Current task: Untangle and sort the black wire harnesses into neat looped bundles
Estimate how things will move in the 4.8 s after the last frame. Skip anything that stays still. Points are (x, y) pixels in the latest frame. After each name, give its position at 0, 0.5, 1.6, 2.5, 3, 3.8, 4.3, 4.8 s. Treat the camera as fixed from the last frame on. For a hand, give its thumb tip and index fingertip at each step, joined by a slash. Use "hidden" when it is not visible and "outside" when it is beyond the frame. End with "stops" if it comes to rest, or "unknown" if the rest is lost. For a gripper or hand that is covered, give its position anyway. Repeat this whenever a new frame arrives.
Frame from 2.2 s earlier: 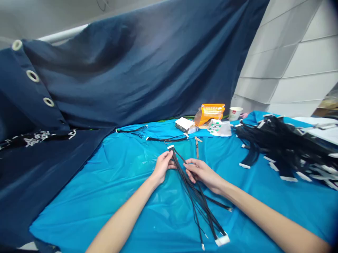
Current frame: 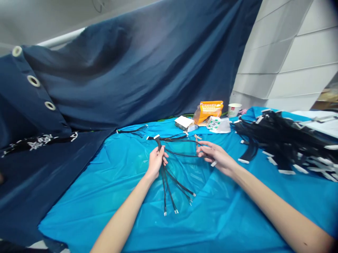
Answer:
black wire harness with white connectors: (168, 169) (166, 166) (172, 164) (170, 160) (177, 173) (186, 181) (203, 206) (175, 210)
left hand: (165, 146)/(166, 147) (160, 147)/(159, 151) (161, 148)/(160, 153) (159, 141)/(159, 144) (175, 156)/(177, 157) (180, 162)/(186, 162) (202, 197)/(211, 201) (162, 180)/(173, 185)
right hand: (199, 147)/(198, 144) (197, 151)/(196, 151) (192, 156)/(191, 159) (243, 152)/(210, 128) (231, 128)/(217, 130) (219, 139)/(206, 143) (192, 158)/(184, 168) (186, 172)/(168, 178)

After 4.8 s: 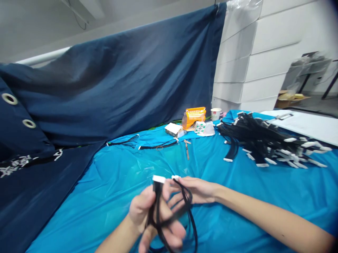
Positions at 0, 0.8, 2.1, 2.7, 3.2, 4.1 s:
black wire harness with white connectors: (169, 218) (174, 191) (177, 197) (177, 197) (175, 193) (181, 198)
left hand: (154, 189)/(166, 193) (162, 162)/(167, 161) (179, 170)/(181, 174) (179, 170)/(184, 174) (173, 165)/(178, 166) (176, 169)/(178, 172)
right hand: (177, 178)/(161, 186) (173, 197)/(159, 223) (182, 153)/(184, 158) (208, 135)/(207, 133) (175, 162)/(177, 172) (177, 167)/(180, 174)

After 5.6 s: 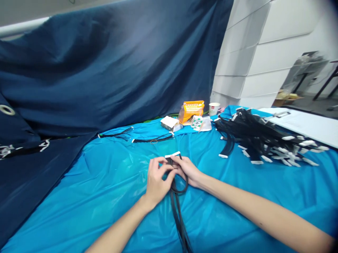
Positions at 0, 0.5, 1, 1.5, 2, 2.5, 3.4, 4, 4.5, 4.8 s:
black wire harness with white connectors: (176, 190) (178, 189) (178, 187) (178, 186) (178, 189) (178, 190) (177, 191) (177, 193) (172, 183) (169, 183)
left hand: (175, 171)/(173, 169) (185, 190)/(188, 190) (179, 189)/(184, 184) (176, 177)/(175, 159) (172, 176)/(180, 169) (170, 175)/(178, 169) (172, 168)/(170, 182) (173, 179)/(182, 186) (163, 160)/(168, 172) (162, 160)/(167, 172)
right hand: (170, 156)/(169, 161) (174, 153)/(170, 157) (176, 150)/(171, 154) (177, 149)/(171, 153) (174, 164)/(174, 158) (174, 170)/(169, 161) (172, 173)/(167, 168) (174, 153)/(163, 163) (185, 138)/(173, 150) (184, 139)/(177, 145)

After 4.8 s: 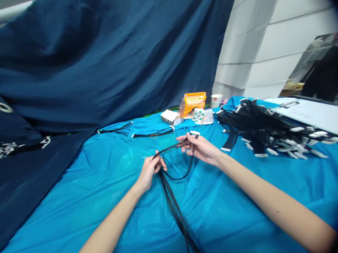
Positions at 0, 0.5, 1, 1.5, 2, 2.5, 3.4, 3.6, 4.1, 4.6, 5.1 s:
black wire harness with white connectors: (169, 177) (165, 176) (165, 177) (171, 184) (175, 189) (175, 197) (176, 188) (176, 188) (177, 184) (180, 186) (177, 181)
left hand: (161, 155)/(166, 167) (155, 152)/(153, 163) (148, 149)/(143, 154) (179, 174)/(162, 179) (182, 177)/(168, 187) (181, 184)/(170, 195) (185, 184)/(174, 193) (184, 182)/(173, 193) (163, 156)/(164, 163) (169, 178)/(171, 187) (166, 158)/(169, 144)
right hand: (184, 133)/(177, 139) (185, 134)/(183, 145) (185, 140)/(178, 139) (182, 136)/(172, 145) (189, 133)/(172, 148) (172, 150)/(165, 157) (168, 150)/(168, 158) (170, 148)/(172, 159) (170, 149)/(169, 155) (172, 151)/(171, 157) (170, 150)/(170, 158)

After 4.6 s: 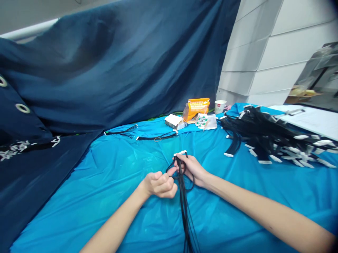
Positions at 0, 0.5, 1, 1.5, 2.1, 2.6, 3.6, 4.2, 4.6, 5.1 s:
black wire harness with white connectors: (182, 188) (180, 183) (175, 187) (167, 185) (167, 182) (170, 182) (166, 177) (162, 187) stops
left hand: (172, 180)/(174, 189) (169, 161)/(173, 147) (173, 160)/(176, 161) (167, 153)/(161, 165) (168, 156)/(163, 167) (173, 163)/(169, 164) (163, 154)/(161, 167) (160, 155)/(160, 168) (159, 161)/(159, 168) (159, 161)/(161, 168)
right hand: (175, 153)/(174, 160) (174, 153)/(174, 160) (165, 166)/(166, 176) (173, 183)/(165, 174) (179, 152)/(180, 150) (174, 159)/(174, 159) (171, 179)/(166, 178) (168, 194)/(161, 191) (167, 180)/(162, 179) (165, 183)/(163, 182)

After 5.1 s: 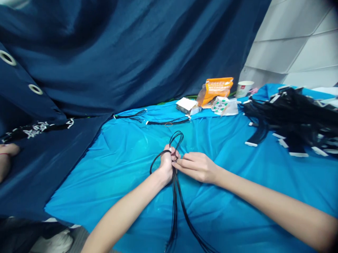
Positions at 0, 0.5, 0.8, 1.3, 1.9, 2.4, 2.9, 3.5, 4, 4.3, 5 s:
black wire harness with white connectors: (174, 172) (175, 173) (175, 172) (178, 172) (182, 175) (183, 176) (183, 177) (184, 177) (186, 178) (182, 175) (181, 178)
left hand: (170, 145)/(172, 153) (172, 148)/(172, 152) (171, 146)/(171, 151) (170, 136)/(176, 150) (173, 140)/(178, 154) (175, 141)/(180, 155) (176, 141)/(179, 155) (180, 143)/(178, 156) (182, 144)/(180, 157) (178, 139)/(178, 152) (176, 137)/(178, 152)
right hand: (179, 167)/(176, 166) (180, 157)/(178, 161) (201, 129)/(199, 132) (196, 145)/(193, 146) (187, 157)/(183, 158) (188, 157)/(184, 159) (188, 156)/(185, 159) (187, 157)/(185, 160) (187, 157)/(187, 161) (187, 153)/(186, 152) (184, 173)/(180, 172)

